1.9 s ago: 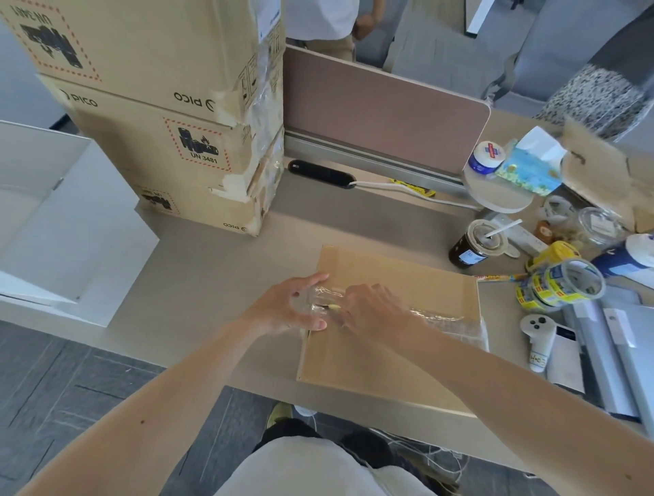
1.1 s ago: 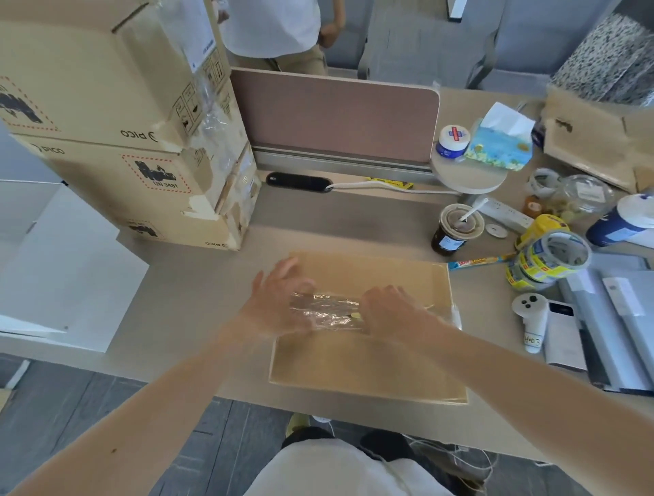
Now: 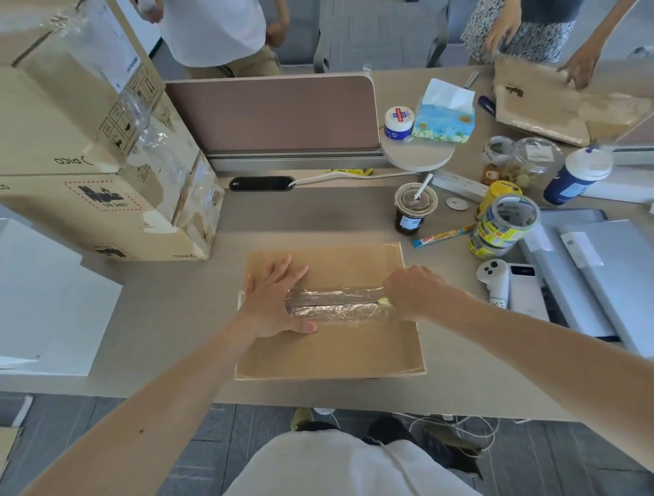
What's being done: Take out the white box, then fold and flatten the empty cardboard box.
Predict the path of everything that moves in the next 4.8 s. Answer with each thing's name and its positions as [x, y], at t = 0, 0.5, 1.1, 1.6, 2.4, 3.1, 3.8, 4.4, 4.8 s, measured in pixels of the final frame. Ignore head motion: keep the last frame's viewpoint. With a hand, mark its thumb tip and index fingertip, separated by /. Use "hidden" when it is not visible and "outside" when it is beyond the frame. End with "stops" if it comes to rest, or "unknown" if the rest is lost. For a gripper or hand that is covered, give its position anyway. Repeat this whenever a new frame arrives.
yellow utility knife: [385, 302] [413, 300] [422, 300] [436, 300] [420, 289] [430, 332] [418, 308] [270, 299] [220, 300]
left hand: [317, 328]/[304, 265] [318, 329]/[304, 265] [318, 331]/[305, 264] [363, 310]/[366, 250] [370, 297]/[379, 249] [367, 301]/[376, 248] [382, 299]/[376, 290] [271, 294]/[271, 297] [222, 291]/[223, 302]
right hand: [386, 305]/[390, 291] [429, 293]/[419, 287] [440, 298]/[432, 299] [444, 306]/[438, 319] [426, 290]/[414, 287] [435, 333]/[431, 342] [419, 300]/[419, 317] [264, 289]/[264, 313] [264, 316]/[272, 292]

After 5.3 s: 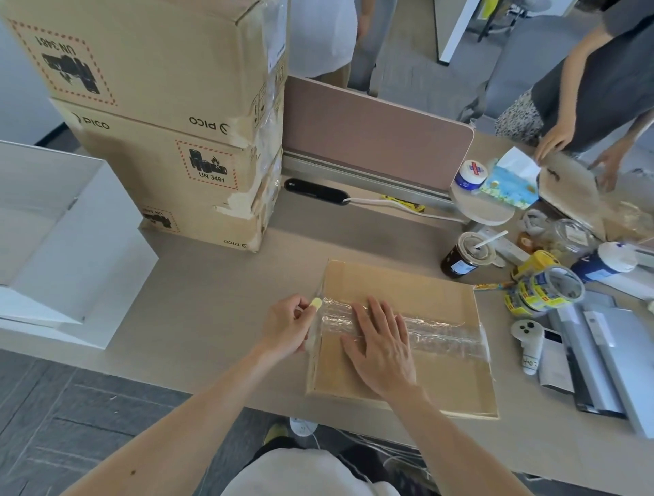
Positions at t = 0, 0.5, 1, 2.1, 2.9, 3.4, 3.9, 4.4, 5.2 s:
yellow utility knife: [312, 308] [311, 305] [311, 300] [312, 308] [314, 320] [313, 329] [313, 344] [268, 360] [265, 375]
left hand: [313, 305]/[309, 318] [314, 301]/[307, 318] [314, 296]/[310, 313] [313, 305]/[305, 319] [313, 319]/[305, 333] [314, 327]/[302, 343] [313, 342]/[301, 357] [270, 353]/[272, 354] [281, 316]/[272, 324]
right hand: [346, 333]/[357, 300] [347, 330]/[357, 298] [347, 330]/[356, 298] [346, 329]/[356, 301] [346, 329]/[357, 302] [345, 329]/[357, 301] [345, 328]/[357, 300] [348, 328]/[358, 302] [369, 329]/[376, 310]

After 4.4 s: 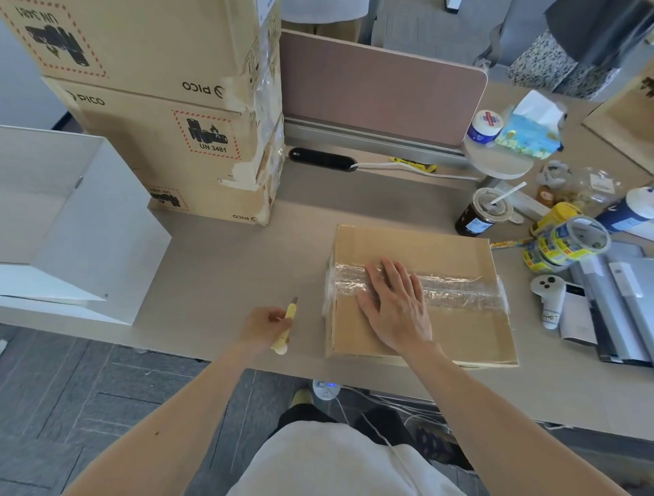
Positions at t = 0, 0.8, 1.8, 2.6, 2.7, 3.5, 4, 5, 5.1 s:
brown cardboard box: [419, 295] [419, 295] [427, 279] [427, 304] [427, 306] [428, 281] [427, 286] [451, 281] [447, 281]
yellow utility knife: [286, 327] [288, 340] stops
left hand: [287, 321]/[290, 322] [296, 285]/[287, 293] [398, 258]/[398, 210] [407, 271]/[399, 211] [402, 278]/[399, 211] [411, 189]/[397, 184] [421, 249]/[396, 198] [345, 208]/[344, 155] [332, 210]/[332, 160]
right hand: [362, 290]/[371, 265] [383, 291]/[390, 271] [407, 284]/[420, 264] [453, 326]/[469, 302] [446, 324]/[471, 298] [446, 318]/[482, 285] [443, 320]/[482, 281] [581, 303]/[560, 303] [575, 306]/[568, 306]

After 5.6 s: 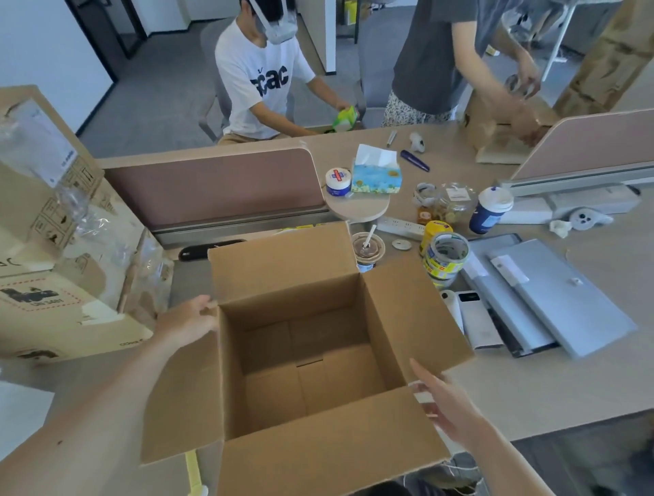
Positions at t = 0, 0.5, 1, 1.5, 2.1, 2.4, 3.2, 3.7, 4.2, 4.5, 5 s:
brown cardboard box: [307, 356] [308, 352] [303, 339] [297, 327] [296, 322] [294, 314] [290, 308] [284, 313] [275, 327] [268, 330] [252, 341]
left hand: [219, 323]/[208, 299] [209, 283]/[191, 305] [200, 273]/[177, 295] [176, 256]/[153, 278] [173, 254]/[153, 264] [171, 246]/[152, 259] [217, 252]/[206, 274] [243, 272]/[246, 285] [275, 268]/[272, 278] [272, 283]/[281, 290] [237, 307]/[243, 264]
right hand: [403, 362]/[407, 374] [417, 361]/[421, 361] [405, 337]/[421, 358] [423, 341]/[420, 359] [417, 330]/[425, 340] [423, 321]/[430, 343] [386, 261]/[383, 268] [348, 230]/[336, 252] [335, 246]/[319, 237] [263, 294]/[284, 251] [292, 309]/[312, 284]

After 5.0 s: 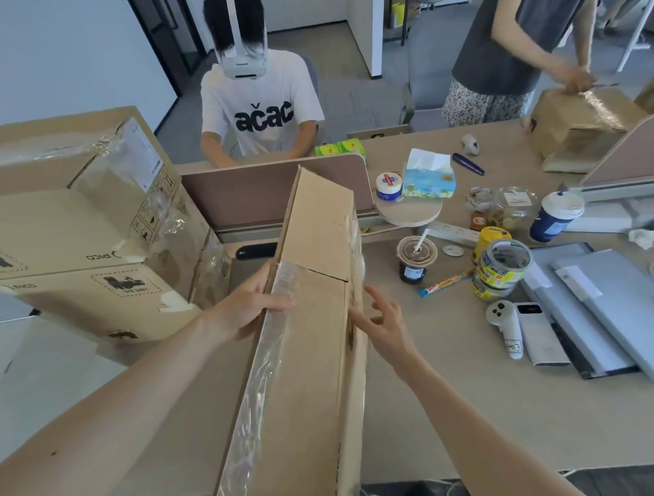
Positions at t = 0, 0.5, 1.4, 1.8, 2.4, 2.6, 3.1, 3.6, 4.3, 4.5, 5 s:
brown cardboard box: [305, 337] [303, 349] [361, 385] [357, 384] [350, 368] stops
left hand: [297, 305]/[303, 265] [245, 311]/[247, 270] [279, 388]/[272, 369] [283, 337]/[269, 323] [310, 297]/[297, 285] [309, 297]/[297, 285] [301, 301]/[290, 288] [315, 346]/[303, 328] [314, 342]/[302, 324] [306, 355]/[296, 336] [339, 415]/[322, 386]
right hand: [346, 310]/[363, 287] [380, 338]/[378, 353] [425, 362]/[427, 360] [394, 327]/[396, 309] [353, 290]/[362, 276] [355, 291]/[363, 277] [371, 291]/[374, 278] [375, 331]/[382, 315] [379, 332]/[382, 310] [395, 346]/[400, 321] [391, 409]/[398, 376]

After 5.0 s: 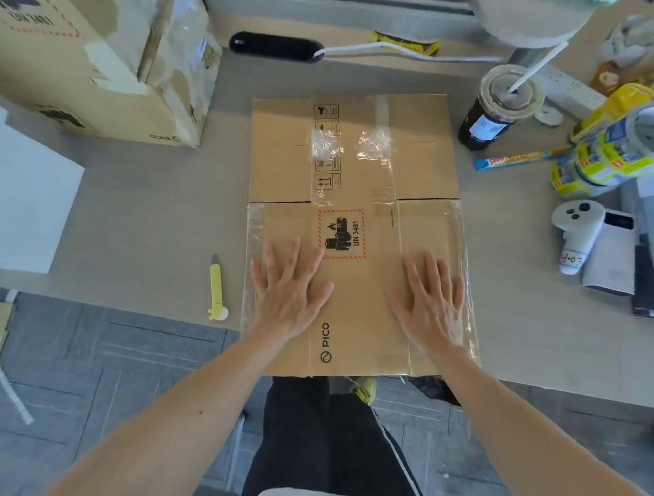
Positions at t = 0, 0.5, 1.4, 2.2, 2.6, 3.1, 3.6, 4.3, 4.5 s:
brown cardboard box: [357, 233] [357, 233] [356, 240] [343, 237] [63, 253] hidden hidden outside outside
left hand: [329, 280]/[316, 245] [328, 279]/[315, 245] [269, 186]/[256, 202] [162, 163]/[184, 189] unknown
right hand: [392, 289]/[412, 256] [389, 289]/[409, 258] [435, 198]/[460, 210] [476, 154]/[470, 183] outside/[406, 60] unknown

